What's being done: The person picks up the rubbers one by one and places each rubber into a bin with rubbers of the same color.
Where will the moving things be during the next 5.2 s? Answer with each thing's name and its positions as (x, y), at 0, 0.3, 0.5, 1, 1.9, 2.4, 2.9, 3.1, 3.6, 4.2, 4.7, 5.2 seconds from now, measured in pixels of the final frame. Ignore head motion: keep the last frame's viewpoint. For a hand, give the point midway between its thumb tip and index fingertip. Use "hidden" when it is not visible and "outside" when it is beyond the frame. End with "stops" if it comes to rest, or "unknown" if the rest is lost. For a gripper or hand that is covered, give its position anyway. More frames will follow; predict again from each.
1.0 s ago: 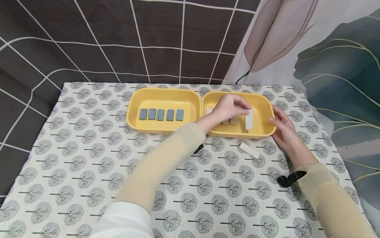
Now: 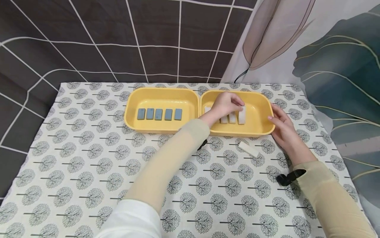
left hand: (246, 106) (246, 105) (246, 106) (245, 105) (244, 107) (243, 107) (244, 107) (244, 106) (247, 102) (250, 100) (251, 103) (254, 116)

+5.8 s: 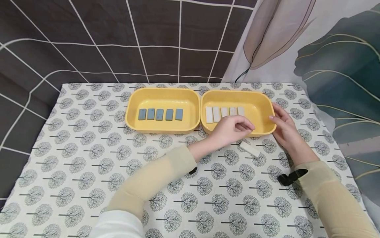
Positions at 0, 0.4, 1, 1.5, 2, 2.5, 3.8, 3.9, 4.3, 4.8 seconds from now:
white rectangular rubber: (250, 149) (250, 149) (250, 149) (250, 150) (251, 152) (251, 153) (252, 156) (251, 156) (252, 156) (255, 157)
left hand: (256, 131) (257, 141) (259, 152) (259, 152) (254, 151) (253, 153) (256, 154) (256, 155) (257, 154) (263, 152)

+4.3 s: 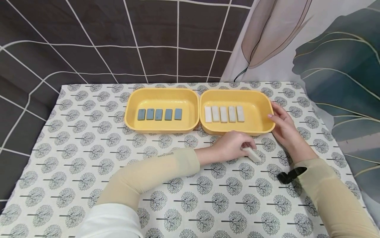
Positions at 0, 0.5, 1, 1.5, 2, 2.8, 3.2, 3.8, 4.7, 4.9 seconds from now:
white rectangular rubber: (251, 155) (254, 156) (255, 144) (255, 133) (257, 122) (251, 115) stops
left hand: (256, 152) (262, 150) (264, 136) (260, 121) (261, 110) (256, 104) (257, 103) (257, 104) (254, 104) (253, 104)

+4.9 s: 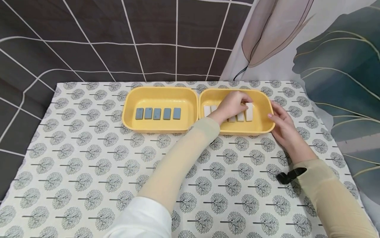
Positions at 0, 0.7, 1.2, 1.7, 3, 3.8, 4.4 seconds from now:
left hand: (253, 103) (253, 105) (253, 107) (254, 106) (256, 103) (261, 102) (264, 108)

